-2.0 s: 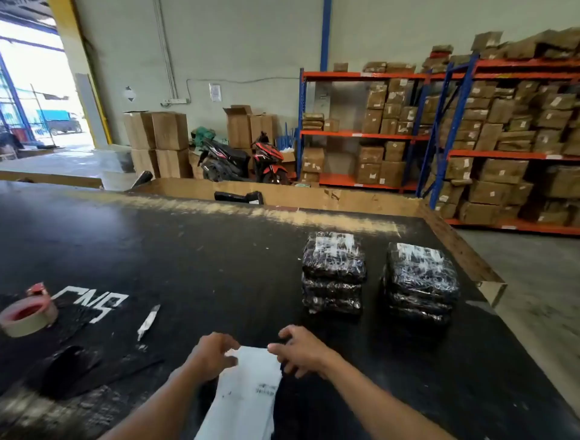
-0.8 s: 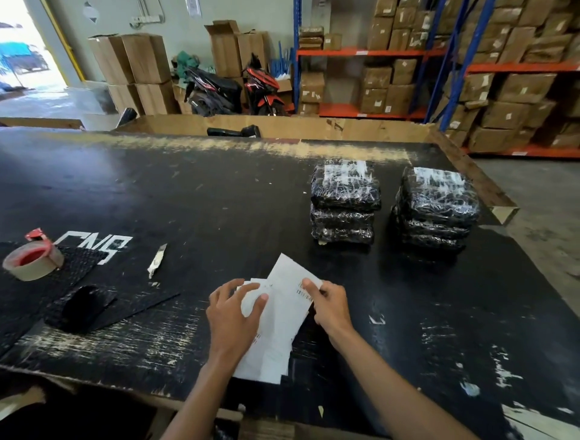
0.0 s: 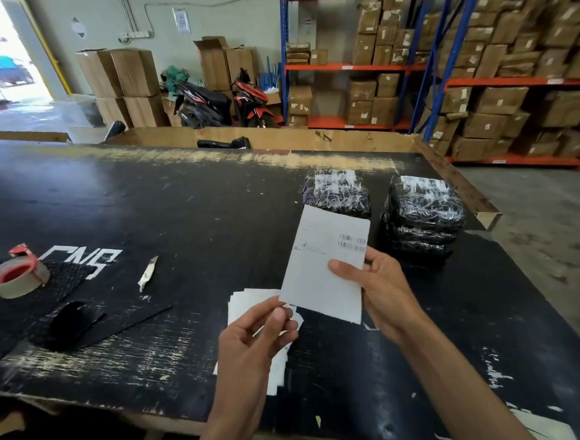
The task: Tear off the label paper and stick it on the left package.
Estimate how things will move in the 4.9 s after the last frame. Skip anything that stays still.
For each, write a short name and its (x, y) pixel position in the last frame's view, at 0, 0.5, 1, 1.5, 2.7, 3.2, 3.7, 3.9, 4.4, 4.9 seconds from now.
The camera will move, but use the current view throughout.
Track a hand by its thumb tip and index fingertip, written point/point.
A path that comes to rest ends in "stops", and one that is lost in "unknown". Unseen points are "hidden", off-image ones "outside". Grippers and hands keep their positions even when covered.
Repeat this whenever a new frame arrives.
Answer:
white shipping label: (324, 263) (333, 277) (321, 308) (319, 391) (315, 305) (384, 266) (380, 268) (367, 257) (351, 230) (353, 203)
white label backing paper: hidden hidden hidden hidden (278, 287) (284, 261) (284, 251) (295, 236) (332, 183) (332, 183)
left hand: (280, 313)/(286, 298) (284, 322)/(298, 320) (292, 333)/(307, 331) (303, 333)/(315, 334) (274, 303)/(278, 311) (249, 256)/(250, 252) (263, 261)/(264, 253) (295, 236)/(290, 241) (328, 235)/(334, 236) (330, 195)/(336, 194)
right hand: (331, 267)/(329, 247) (337, 281)/(336, 257) (322, 309)/(344, 265) (321, 340)/(312, 329) (353, 291)/(348, 294) (424, 255)/(420, 253) (395, 245)/(393, 247) (388, 237)/(387, 239) (364, 255)/(363, 254) (376, 202)/(376, 203)

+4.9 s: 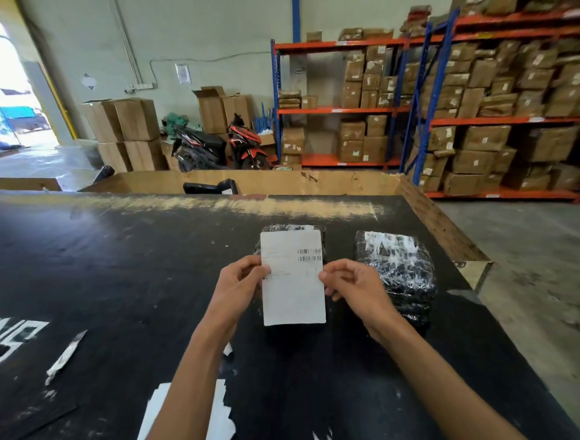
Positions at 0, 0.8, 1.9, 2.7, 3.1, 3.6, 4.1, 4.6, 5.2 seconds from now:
white shipping label: (293, 277) (291, 239) (291, 245) (287, 243) (290, 244) (290, 246) (300, 232) (297, 341) (303, 408)
black plastic-wrapped package: (290, 243) (290, 243) (290, 243) (289, 253) (291, 254) (290, 255) (297, 242) (296, 345) (302, 411)
left hand: (266, 267)/(274, 265) (277, 237)/(278, 235) (274, 235)/(276, 223) (278, 258)/(265, 233) (263, 243)/(269, 235) (262, 243)/(261, 233) (268, 230)/(257, 210) (259, 335)/(256, 306) (264, 401)/(265, 372)
right hand: (320, 275)/(321, 275) (312, 241)/(314, 242) (303, 235)/(310, 218) (301, 260)/(303, 232) (308, 242)/(306, 233) (312, 239)/(316, 240) (301, 237)/(325, 225) (315, 345)/(333, 319) (312, 411)/(346, 356)

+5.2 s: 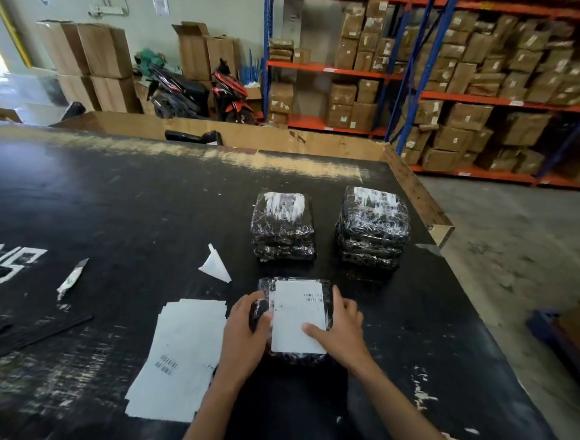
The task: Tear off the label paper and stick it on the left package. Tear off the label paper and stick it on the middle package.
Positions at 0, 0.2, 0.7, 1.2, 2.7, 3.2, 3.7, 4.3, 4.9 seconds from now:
white shipping label: (181, 358) (181, 358) (187, 357) (184, 344) (222, 279) (207, 337) (217, 380) (247, 283) (297, 265)
white label backing paper: hidden hidden hidden hidden hidden hidden hidden (208, 262) (232, 271)
left hand: (265, 312)/(266, 292) (217, 322)/(221, 311) (162, 391)/(163, 368) (156, 374)/(135, 352) (176, 342)/(192, 341) (177, 336)/(194, 340) (203, 332)/(212, 342) (211, 297)/(225, 295) (198, 272)/(204, 270)
right hand: (303, 321)/(332, 285) (261, 317)/(265, 296) (203, 362)/(220, 330) (203, 330)/(207, 329) (229, 287)/(235, 269) (210, 318)/(218, 286) (209, 344)/(211, 337) (276, 271)/(271, 275) (334, 250)/(332, 255)

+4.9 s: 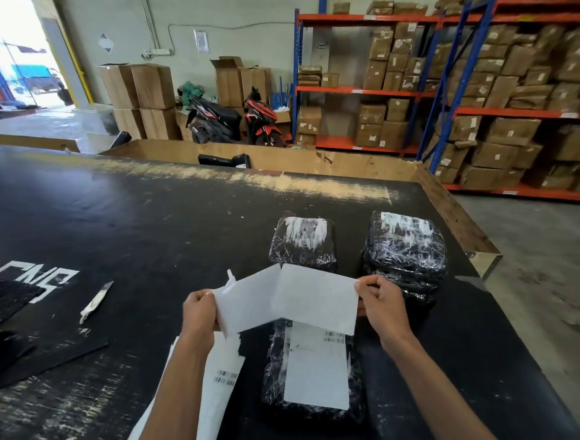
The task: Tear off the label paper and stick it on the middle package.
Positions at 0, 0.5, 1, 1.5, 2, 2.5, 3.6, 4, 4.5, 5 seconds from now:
white shipping label: (316, 298) (306, 273) (297, 269) (301, 247) (306, 242) (304, 221) (305, 230) (306, 235) (305, 240) (303, 239)
white label backing paper: (246, 302) (220, 297) (219, 292) stops
left hand: (213, 301)/(219, 299) (221, 297)/(209, 286) (259, 247)/(271, 267) (288, 246)/(293, 245) (291, 239)/(295, 230) (290, 225)/(275, 216) (286, 246)/(282, 245) (294, 234)/(289, 226) (300, 224)/(302, 214) (294, 223)/(290, 214)
right hand: (357, 283)/(355, 289) (350, 255)/(347, 260) (328, 254)/(328, 260) (301, 288)/(298, 281) (322, 247)/(322, 247) (318, 227)/(319, 225) (314, 248)/(323, 246) (320, 238)/(325, 217) (316, 226)/(311, 211) (313, 232)/(323, 218)

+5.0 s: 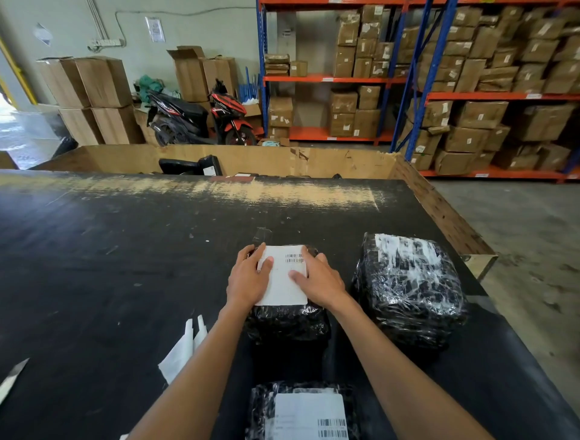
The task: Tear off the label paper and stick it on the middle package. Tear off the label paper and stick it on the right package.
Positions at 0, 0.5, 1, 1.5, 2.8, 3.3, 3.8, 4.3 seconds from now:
white shipping label: (281, 275) (281, 276) (283, 276) (285, 275) outside outside stops
black plastic-wrapped package: (285, 286) (283, 283) (281, 284) (281, 280) outside outside stops
left hand: (269, 255)/(263, 242) (273, 267)/(261, 245) (266, 287)/(242, 264) (271, 296)/(246, 265) outside/(242, 417) outside outside outside
right hand: (293, 267)/(304, 245) (307, 296)/(301, 265) (300, 292)/(318, 263) (300, 300)/(318, 270) outside/(345, 420) outside outside outside

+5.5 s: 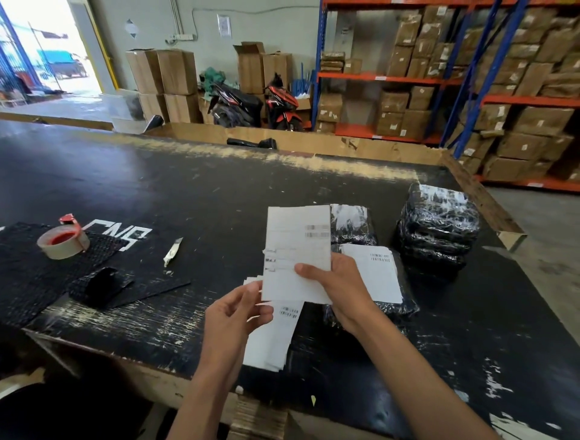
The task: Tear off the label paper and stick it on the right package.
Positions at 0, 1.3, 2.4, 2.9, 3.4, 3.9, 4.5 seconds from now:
white shipping label: (297, 254) (297, 311) (311, 286) (328, 252) (361, 238) (380, 192) (351, 213)
white label backing paper: hidden hidden (278, 260) (293, 241) (313, 251) (293, 251) (286, 242)
left hand: (256, 286)/(267, 284) (286, 269)/(293, 277) (300, 273)/(304, 278) (290, 260)/(292, 272) (288, 233)/(296, 236) (266, 237)/(264, 235) (277, 250)/(265, 240)
right hand: (297, 269)/(294, 256) (298, 269)/(291, 268) (320, 263)/(318, 270) (364, 239)/(359, 244) (394, 220)/(389, 228) (420, 183)/(414, 190) (384, 200)/(380, 207)

